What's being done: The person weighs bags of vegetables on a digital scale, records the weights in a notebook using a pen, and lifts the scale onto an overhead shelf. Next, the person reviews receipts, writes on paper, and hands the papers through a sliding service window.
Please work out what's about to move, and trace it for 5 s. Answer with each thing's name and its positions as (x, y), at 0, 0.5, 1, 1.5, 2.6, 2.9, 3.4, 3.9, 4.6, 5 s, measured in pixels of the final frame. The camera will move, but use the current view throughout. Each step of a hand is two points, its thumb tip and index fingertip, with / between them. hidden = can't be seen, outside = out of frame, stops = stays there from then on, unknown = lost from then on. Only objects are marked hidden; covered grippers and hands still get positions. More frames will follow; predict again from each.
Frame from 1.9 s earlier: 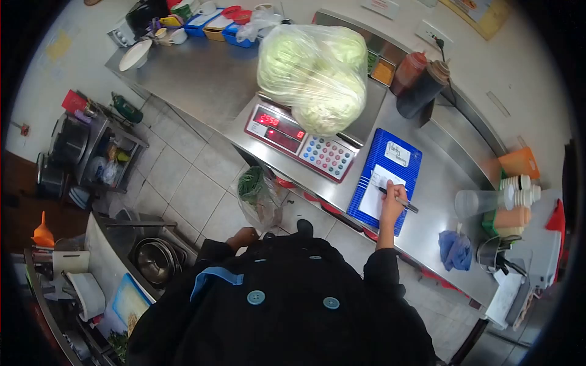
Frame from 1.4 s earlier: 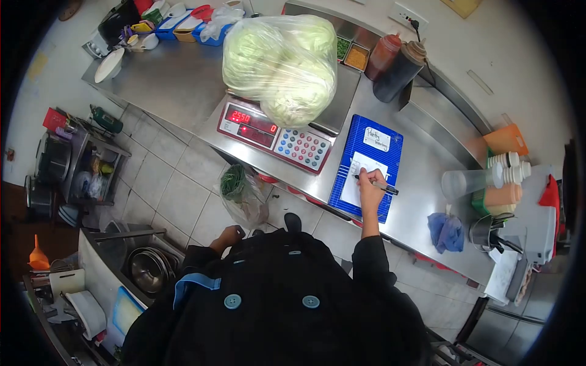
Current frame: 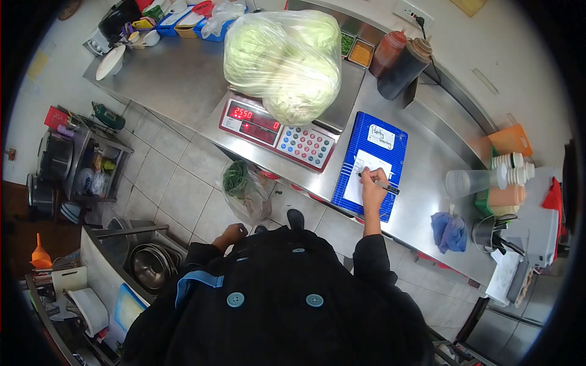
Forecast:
black pen: (379, 184) (380, 185) (381, 185) (382, 185) (382, 186) (381, 185) (385, 188) (389, 189) stops
right hand: (365, 166)/(366, 176) (367, 167)/(368, 176) (367, 167)/(368, 178) (369, 167)/(370, 178) (369, 168)/(371, 179) (369, 169)/(370, 178) (371, 170)/(373, 180) (375, 171)/(376, 181) stops

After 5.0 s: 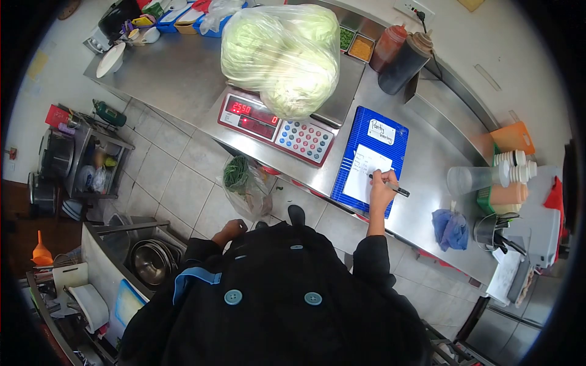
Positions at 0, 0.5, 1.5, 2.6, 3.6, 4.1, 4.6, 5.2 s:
black pen: (391, 186) (391, 186) (426, 217) outside (435, 352) (443, 334) (438, 267) (374, 180)
bag of cabbages: (281, 59) (281, 59) (307, 63) outside (519, 293) (519, 292) hidden hidden
left hand: (246, 227)/(245, 226) (246, 225)/(244, 223) (277, 1)/outside (510, 353)/(506, 354) (517, 281)/(519, 274) (418, 297)/(415, 293) (313, 265)/(310, 265) (249, 212)/(251, 212)
right hand: (378, 168)/(378, 177) (379, 168)/(380, 178) (430, 190)/(427, 187) outside (442, 348)/(440, 347) (449, 326)/(446, 324) (436, 256)/(433, 252) (369, 165)/(370, 158)

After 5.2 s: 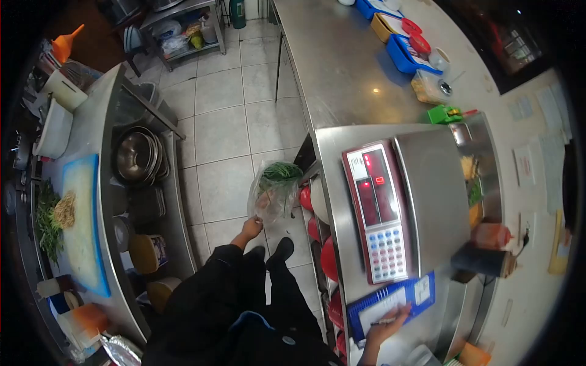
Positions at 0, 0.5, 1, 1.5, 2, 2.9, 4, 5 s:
black pen: (385, 321) (384, 321) (384, 322) (384, 322) (384, 320) (384, 321) (379, 353) (401, 333)
bag of green onions: (279, 177) (276, 179) (273, 181) (269, 184) (240, 161) (503, 92) (469, 203) (463, 216)

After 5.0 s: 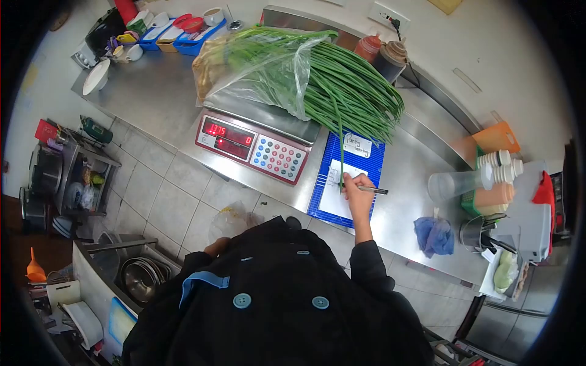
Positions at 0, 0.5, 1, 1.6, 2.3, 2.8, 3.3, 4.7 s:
black pen: (366, 188) (354, 195) (355, 197) (358, 197) (360, 197) (361, 199) (363, 200) (366, 201)
left hand: (234, 240)/(233, 239) (238, 225)/(236, 227) (234, 232)/(232, 232) stops
right hand: (348, 173)/(350, 183) (336, 179)/(338, 190) (339, 181)/(341, 190) (341, 181)/(342, 190) (343, 181)/(345, 191) (348, 182)/(348, 192) (348, 183)/(349, 193) (353, 185)/(355, 195)

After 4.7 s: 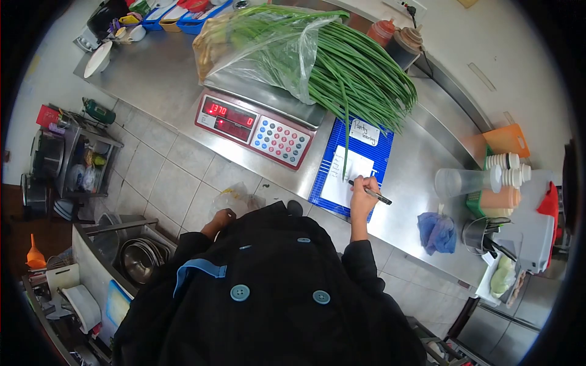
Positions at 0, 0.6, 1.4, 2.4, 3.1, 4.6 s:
black pen: (371, 192) (374, 199) hidden (327, 14) outside hidden
bag of green onions: (302, 59) (302, 59) (302, 59) (286, 53) (291, 39) (483, 357)
large clear plastic bag: (237, 200) (237, 200) (215, 205) (197, 222) (210, 223) (370, 248)
left hand: (236, 216)/(235, 216) (234, 225)/(235, 228) (216, 224)/(217, 225) (185, 227)/(183, 227) (200, 236)/(197, 228) (355, 250)/(354, 245)
right hand: (358, 173)/(359, 184) (360, 174)/(357, 189) (244, 203)/(236, 202) (289, 21)/(327, 27) outside unknown

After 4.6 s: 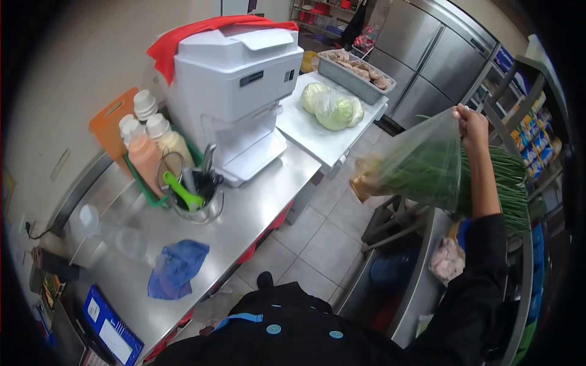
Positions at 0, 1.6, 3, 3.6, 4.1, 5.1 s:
bag of green onions: (435, 174) (370, 93) hidden hidden hidden hidden
large clear plastic bag: (218, 309) (250, 309) outside hidden hidden hidden
left hand: (214, 325)/(210, 324) (238, 337)/(235, 340) unknown
right hand: (460, 100)/(456, 104) (376, 72)/(374, 75) unknown

